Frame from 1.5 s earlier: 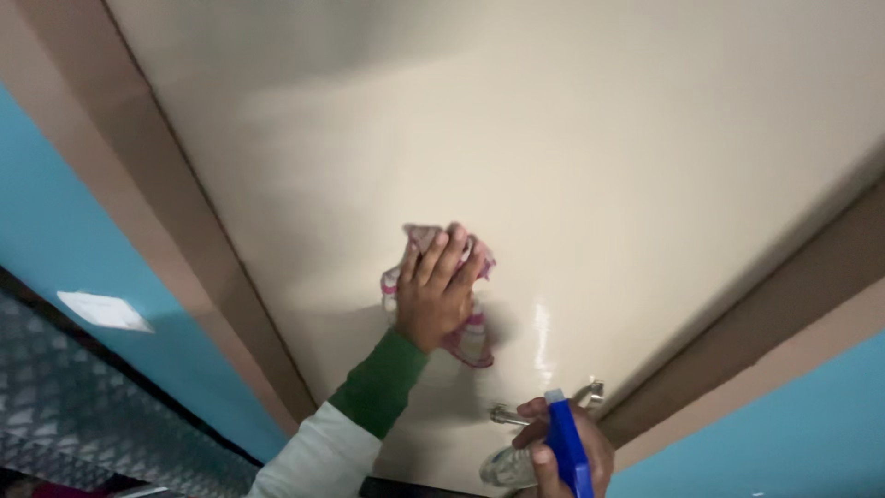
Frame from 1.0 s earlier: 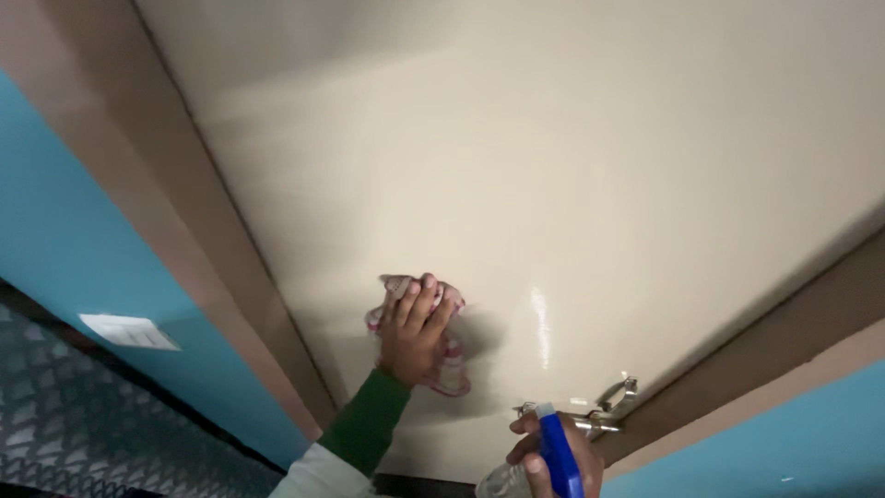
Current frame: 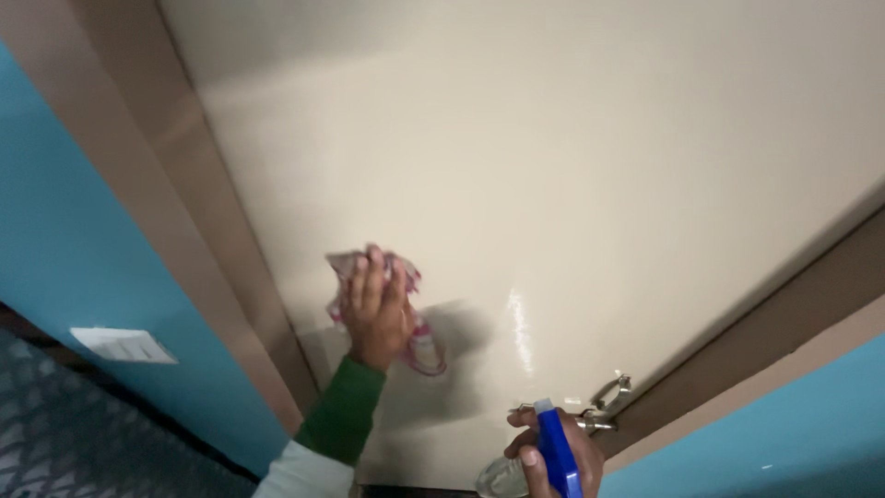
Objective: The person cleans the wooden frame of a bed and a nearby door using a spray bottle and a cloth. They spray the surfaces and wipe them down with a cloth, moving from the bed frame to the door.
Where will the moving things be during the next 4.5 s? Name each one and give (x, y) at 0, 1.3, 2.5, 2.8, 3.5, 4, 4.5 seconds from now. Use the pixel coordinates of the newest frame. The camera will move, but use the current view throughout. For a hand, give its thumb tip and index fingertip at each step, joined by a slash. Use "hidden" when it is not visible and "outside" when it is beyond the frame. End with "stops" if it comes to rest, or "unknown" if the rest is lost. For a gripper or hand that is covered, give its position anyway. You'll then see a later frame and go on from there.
pink checked cloth: (384, 307) (382, 300) (398, 287) (415, 321) (440, 314) (457, 274) (472, 304)
clear spray bottle with blue trigger head: (542, 459) (533, 456) (561, 450) (552, 455) (563, 453) (568, 457) (566, 435)
left hand: (401, 291)/(400, 260) (396, 285)/(386, 251) (415, 269)/(420, 235) (431, 314)/(433, 282) (471, 312)/(476, 278) (483, 256)/(497, 225) (487, 306)/(499, 277)
right hand: (527, 439)/(530, 413) (517, 442)/(519, 413) (551, 429)/(551, 395) (541, 431)/(531, 414) (548, 434)/(548, 408) (554, 443)/(551, 415) (552, 413)/(554, 380)

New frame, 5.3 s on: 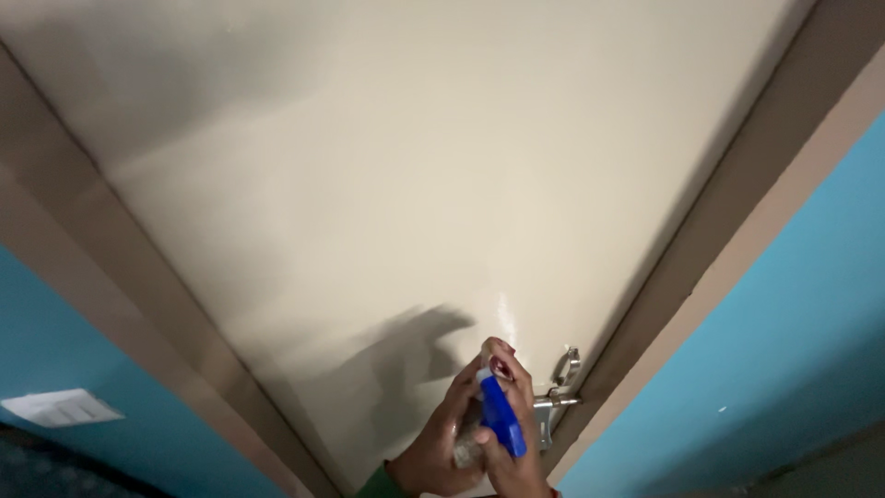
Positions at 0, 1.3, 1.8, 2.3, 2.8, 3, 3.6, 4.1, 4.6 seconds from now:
pink checked cloth: (501, 371) (544, 334) (521, 357) (464, 336) (491, 310) (476, 339) (513, 322) (540, 300) (524, 334)
clear spray bottle with blue trigger head: (492, 423) (419, 421) (418, 435) (395, 447) (396, 445) (397, 441) (395, 433) (403, 441) (394, 446)
left hand: (495, 456)/(494, 363) (442, 418)/(443, 359) (439, 432)/(440, 383) (420, 446)/(415, 395) (433, 446)/(423, 392) (431, 445)/(423, 396) (426, 435)/(417, 387) (431, 444)/(430, 398) (423, 449)/(422, 406)
right hand: (478, 431)/(476, 374) (527, 322)/(540, 298) (500, 353)/(485, 325) (434, 328)/(421, 302) (465, 292)/(447, 267) (448, 333)/(431, 305) (483, 318)/(483, 283) (541, 284)/(536, 256) (510, 320)/(517, 292)

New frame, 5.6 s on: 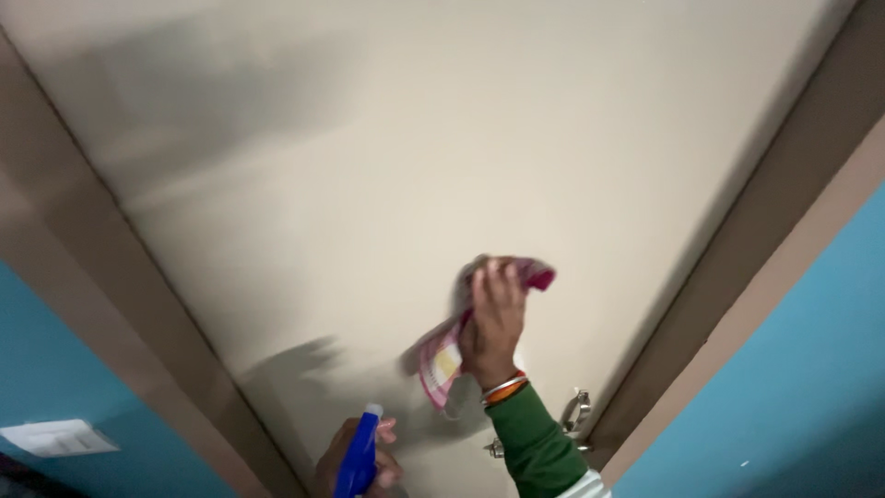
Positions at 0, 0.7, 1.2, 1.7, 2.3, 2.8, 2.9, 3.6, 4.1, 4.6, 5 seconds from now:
pink checked cloth: (477, 321) (455, 337) (497, 338) (470, 375) (453, 371) (478, 347) (454, 363) (458, 361) (477, 339) (427, 381) (495, 324)
clear spray bottle with blue trigger head: (358, 462) (359, 465) (369, 467) (374, 471) (371, 470) (376, 473) (379, 470) (375, 464) (362, 472) (365, 468) (378, 466)
left hand: (393, 469)/(383, 426) (394, 467)/(385, 422) (401, 463)/(396, 426) (404, 467)/(400, 432) (404, 472)/(391, 426) (408, 469)/(403, 432) (411, 472)/(405, 433) (407, 456)/(399, 424) (394, 462)/(387, 425) (397, 463)/(391, 422) (409, 459)/(404, 421)
right hand: (483, 307)/(478, 273) (441, 329)/(448, 291) (503, 318)/(507, 288) (456, 370)/(453, 340) (440, 365)/(431, 335) (476, 326)/(474, 298) (445, 352)/(437, 321) (442, 336)/(452, 313) (490, 322)/(488, 286) (406, 368)/(401, 349) (509, 307)/(510, 267)

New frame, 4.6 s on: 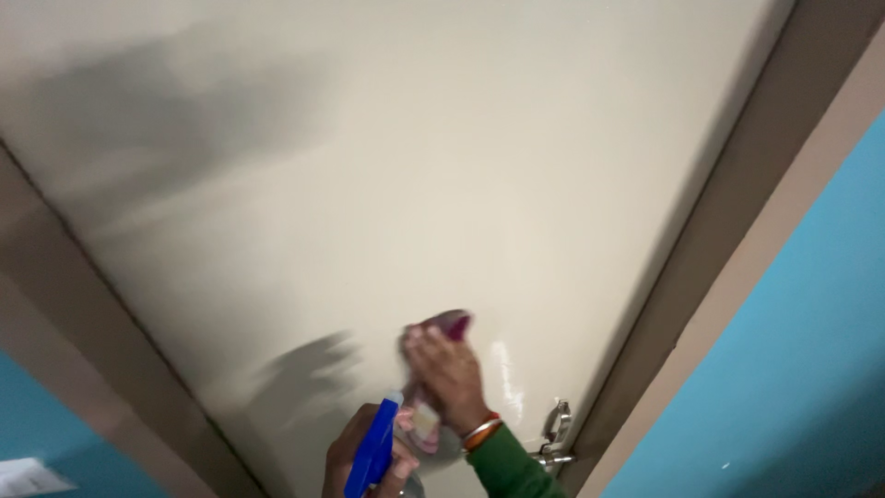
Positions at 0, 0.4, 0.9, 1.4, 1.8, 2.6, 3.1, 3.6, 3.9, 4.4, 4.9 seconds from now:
pink checked cloth: (436, 373) (507, 316) (454, 363) (526, 310) (478, 365) (449, 334) (457, 323) (442, 369) (447, 387) (447, 356) (420, 381)
clear spray bottle with blue trigger head: (376, 459) (390, 457) (385, 447) (384, 451) (375, 457) (322, 470) (334, 453) (315, 478) outside outside (300, 491)
left hand: (409, 454)/(402, 414) (422, 450)/(416, 412) (419, 448)/(409, 403) (416, 443)/(412, 404) (403, 449)/(395, 409) (352, 471)/(341, 437) (367, 451)/(354, 418) (345, 477)/(342, 440) (337, 496)/(331, 456) outside/(349, 478) (319, 481)/(316, 445)
right hand: (414, 360)/(410, 341) (521, 299)/(524, 258) (447, 361)/(438, 331) (539, 284)/(530, 256) (472, 355)/(473, 324) (437, 319)/(442, 291) (436, 308)/(442, 274) (417, 366)/(421, 328) (432, 377)/(432, 343) (442, 344)/(435, 312) (407, 386)/(404, 350)

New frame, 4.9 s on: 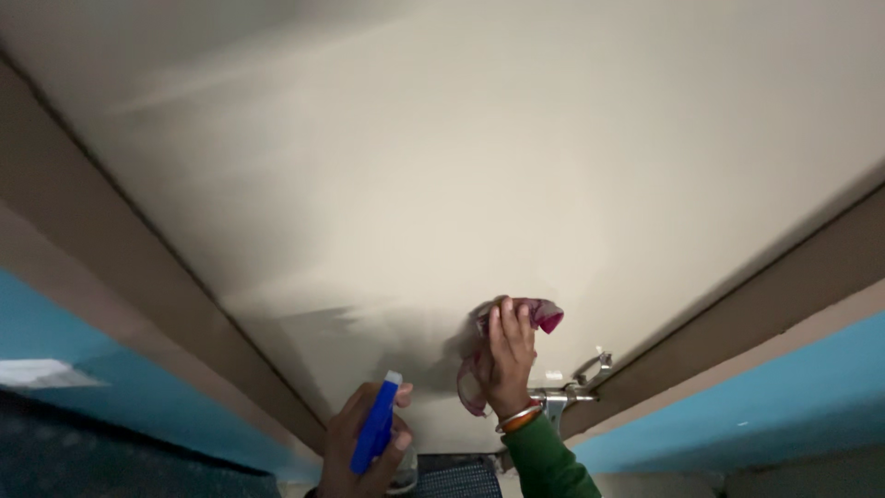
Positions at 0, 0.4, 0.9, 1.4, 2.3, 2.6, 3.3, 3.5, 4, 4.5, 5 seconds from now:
pink checked cloth: (501, 346) (492, 285) (469, 312) (473, 305) (488, 296) (477, 323) (472, 319) (470, 341) (489, 274) (534, 293) (494, 326)
clear spray bottle with blue trigger head: (382, 439) (381, 428) (381, 397) (378, 415) (393, 414) (390, 411) (389, 420) (380, 420) (386, 420) (391, 425) (431, 389)
left hand: (402, 434)/(401, 394) (406, 422)/(397, 382) (403, 389)/(397, 351) (403, 407)/(394, 367) (419, 405)/(407, 363) (417, 402)/(402, 374) (416, 412)/(406, 374) (406, 413)/(396, 377) (412, 417)/(407, 378) (416, 420)/(410, 381) (462, 377)/(454, 340)
right hand: (482, 344)/(493, 311) (478, 276)/(470, 242) (448, 302)/(443, 279) (464, 292)/(460, 272) (478, 281)/(469, 250) (448, 312)/(451, 287) (448, 306)/(443, 279) (448, 336)/(441, 311) (473, 253)/(461, 222) (529, 271)/(532, 241) (473, 322)/(476, 292)

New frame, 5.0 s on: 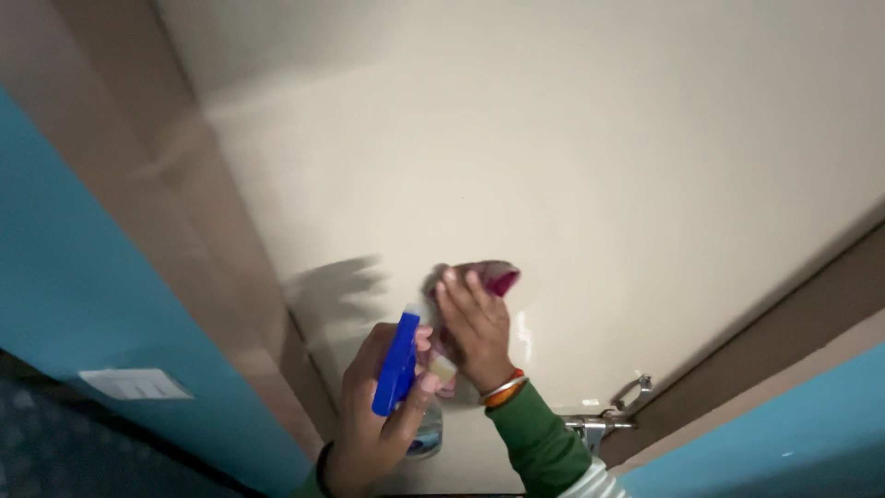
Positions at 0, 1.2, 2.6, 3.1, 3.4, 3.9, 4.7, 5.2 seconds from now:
pink checked cloth: (466, 318) (528, 268) (471, 249) (544, 336) (549, 344) (554, 325) (431, 298) (467, 280)
clear spray bottle with blue trigger head: (405, 386) (421, 377) (443, 389) (438, 397) (453, 403) (457, 407) (487, 434) (484, 429)
left hand: (435, 369)/(424, 333) (451, 364)/(441, 328) (476, 384)/(463, 338) (471, 387)/(460, 350) (486, 389)/(476, 366) (493, 403)/(482, 376) (523, 428)/(511, 385) (514, 421)/(505, 384)
right hand: (445, 317)/(444, 286) (531, 242)/(530, 203) (452, 256)/(441, 225) (552, 315)/(554, 286) (554, 320)/(555, 288) (568, 301)/(566, 266) (413, 316)/(400, 297) (447, 274)/(435, 250)

